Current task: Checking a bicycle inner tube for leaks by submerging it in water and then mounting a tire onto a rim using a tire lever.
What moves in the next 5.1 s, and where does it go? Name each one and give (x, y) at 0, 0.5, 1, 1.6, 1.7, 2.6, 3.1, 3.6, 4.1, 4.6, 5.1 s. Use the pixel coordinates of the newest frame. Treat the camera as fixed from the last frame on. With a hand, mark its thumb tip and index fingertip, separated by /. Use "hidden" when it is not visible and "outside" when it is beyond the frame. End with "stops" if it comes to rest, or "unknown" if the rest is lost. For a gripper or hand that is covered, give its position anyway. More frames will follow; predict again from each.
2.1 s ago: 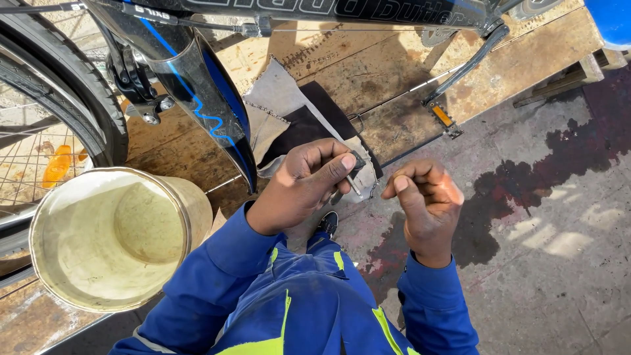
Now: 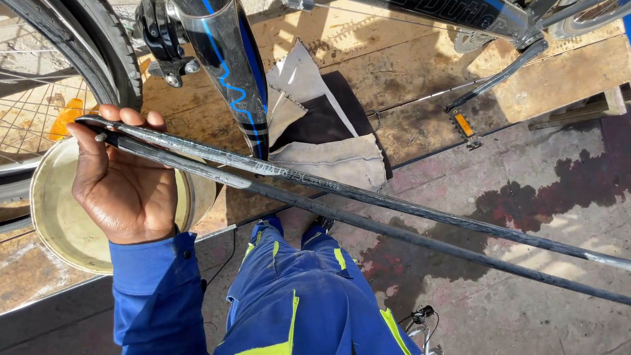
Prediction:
black bicycle inner tube: (345, 202) (316, 183) (373, 211) (358, 220) (357, 212) (368, 204) (420, 218) (451, 238) (436, 260) (438, 261) (431, 255)
left hand: (75, 127)/(104, 112) outside/(15, 113) (126, 128)/(144, 136) (332, 143)/(339, 156) (338, 138)/(346, 152) (288, 110)/(303, 122) (299, 101)/(310, 123) (306, 108)/(313, 138) (309, 113)/(312, 140) (318, 120)/(321, 135) (317, 120)/(321, 137)

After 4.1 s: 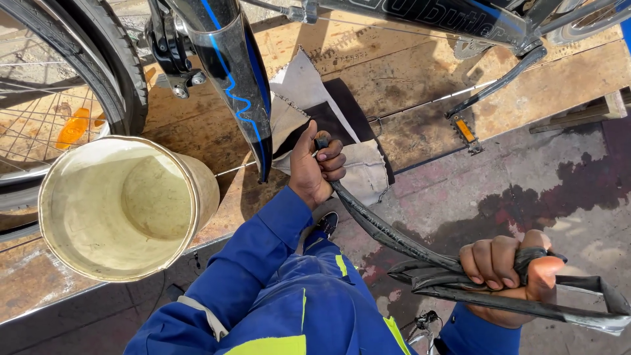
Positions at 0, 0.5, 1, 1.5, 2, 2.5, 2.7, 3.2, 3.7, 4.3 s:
black bicycle inner tube: (444, 268) (445, 269) (438, 262) (400, 218) (377, 230) (369, 197) (362, 197) (350, 210) (345, 242) (373, 340)
left hand: (314, 121)/(317, 147) (323, 128)/(326, 143) (322, 127)/(326, 144) (352, 157)/(354, 159) (340, 156)/(349, 159) (359, 201)/(375, 192) (342, 219)/(348, 203) (300, 217)/(295, 206) (291, 246)/(298, 243) (354, 337)/(351, 338)
right hand: (551, 263)/(527, 272) (518, 250)/(525, 263) (499, 249)/(509, 265) (432, 234)/(424, 225) (394, 271)/(387, 235) (408, 202)/(367, 172) (406, 199)/(390, 167) (418, 202)/(423, 185) (411, 217)/(406, 230) (362, 349)/(360, 332)

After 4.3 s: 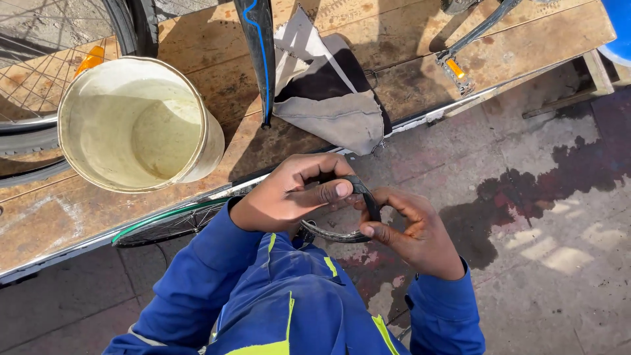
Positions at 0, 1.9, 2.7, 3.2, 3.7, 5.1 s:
black bicycle inner tube: (369, 205) (135, 150) (151, 168) (135, 174) (211, 209) (334, 224)
thin worn bicycle tire: (35, 176) (35, 176) hidden hidden (148, 267) (313, 214)
left hand: (350, 182)/(348, 196) outside unknown
right hand: (360, 226)/(358, 214) (175, 125)/(188, 130) (186, 146)/(199, 148) (166, 155)/(185, 158) (250, 211)/(263, 195) (338, 236)/(344, 231)

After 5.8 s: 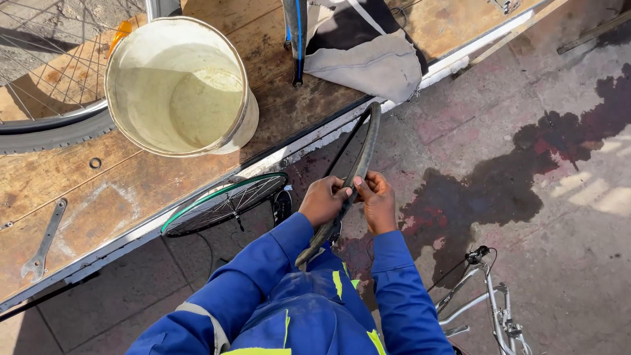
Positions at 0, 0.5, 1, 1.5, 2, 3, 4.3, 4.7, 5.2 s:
black bicycle inner tube: (356, 178) (344, 166) (352, 175) (361, 184) (369, 193) (356, 168) (289, 177) (273, 179) (283, 184)
thin worn bicycle tire: (350, 187) (355, 191) (361, 186) (359, 192) (340, 217) (331, 206) (305, 205) (310, 200) (311, 205)
spoked wheel with green rim tape: (226, 204) (226, 204) (226, 204) (226, 204) (226, 204) (226, 204) (226, 204) (235, 206) (246, 209)
left hand: (348, 190)/(344, 189) (353, 207)/(348, 194) (360, 200)/(356, 199) (357, 205)/(351, 203) (345, 238)/(335, 238) (345, 230)/(326, 237) (255, 195)/(250, 196) (228, 201)/(217, 200) (259, 209)/(255, 205)
right hand: (357, 177)/(359, 175) (367, 169)/(371, 171) (380, 167)/(384, 170) (373, 183)/(382, 185) (416, 178)/(411, 188) (352, 222)/(349, 216) (314, 194)/(318, 190) (307, 196)/(312, 193) (305, 207)/(311, 203)

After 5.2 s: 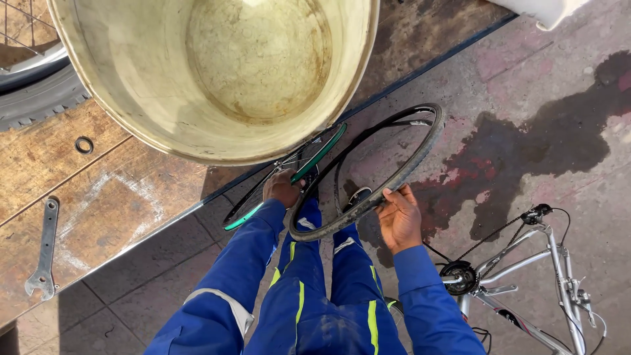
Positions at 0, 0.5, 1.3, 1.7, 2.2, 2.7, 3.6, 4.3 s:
black bicycle inner tube: (350, 158) (449, 135) hidden hidden hidden hidden hidden hidden
thin worn bicycle tire: (368, 174) (427, 199) (470, 258) (466, 257) (520, 228) (518, 222) (516, 233) (506, 229)
spoked wheel with green rim tape: (284, 177) (393, 171) (447, 221) (434, 227) (450, 193) (481, 213) (468, 205) (472, 221)
left hand: (301, 179)/(295, 172) (376, 225)/(367, 222) (464, 187)/(451, 169) (519, 192)/(480, 170) (410, 309)/(412, 306) (368, 242)/(378, 233) (463, 270)/(463, 283) (510, 126)/(484, 139)
right hand: (382, 189)/(391, 185) (449, 194)/(455, 187) (449, 278)/(446, 255) (438, 284)/(436, 250) (570, 192)/(564, 192) (490, 262)/(487, 247) (534, 204)/(526, 195) (476, 290)/(466, 258)

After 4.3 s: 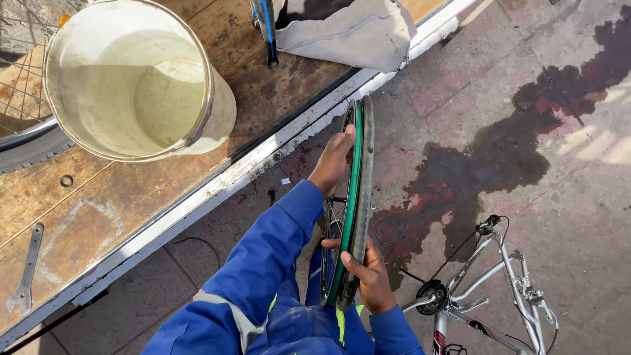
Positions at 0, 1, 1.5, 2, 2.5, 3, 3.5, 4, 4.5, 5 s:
thin worn bicycle tire: (363, 202) (360, 211) (357, 205) (345, 212) (347, 213) (345, 215) (347, 216) (352, 214) (353, 209) (361, 208)
spoked wheel with green rim tape: (345, 202) (335, 181) (342, 188) (326, 198) (328, 196) (328, 199) (325, 198) (333, 199) (343, 196) (343, 192)
left hand: (348, 130)/(345, 143) (327, 218)/(341, 232) (337, 197)/(354, 192) (329, 205)/(336, 199) (330, 209)/(336, 202) (335, 221)/(334, 203) (325, 209)/(328, 198) (332, 211)/(341, 210) (336, 213)/(346, 216) (344, 211)/(346, 232)
right hand: (346, 249)/(343, 230) (362, 185)/(363, 171) (327, 215)/(355, 195) (323, 231)/(361, 210) (325, 241)/(339, 218) (327, 255)/(338, 239) (331, 249)/(341, 246) (343, 233)/(349, 227) (338, 230)/(346, 226) (337, 236)/(348, 234)

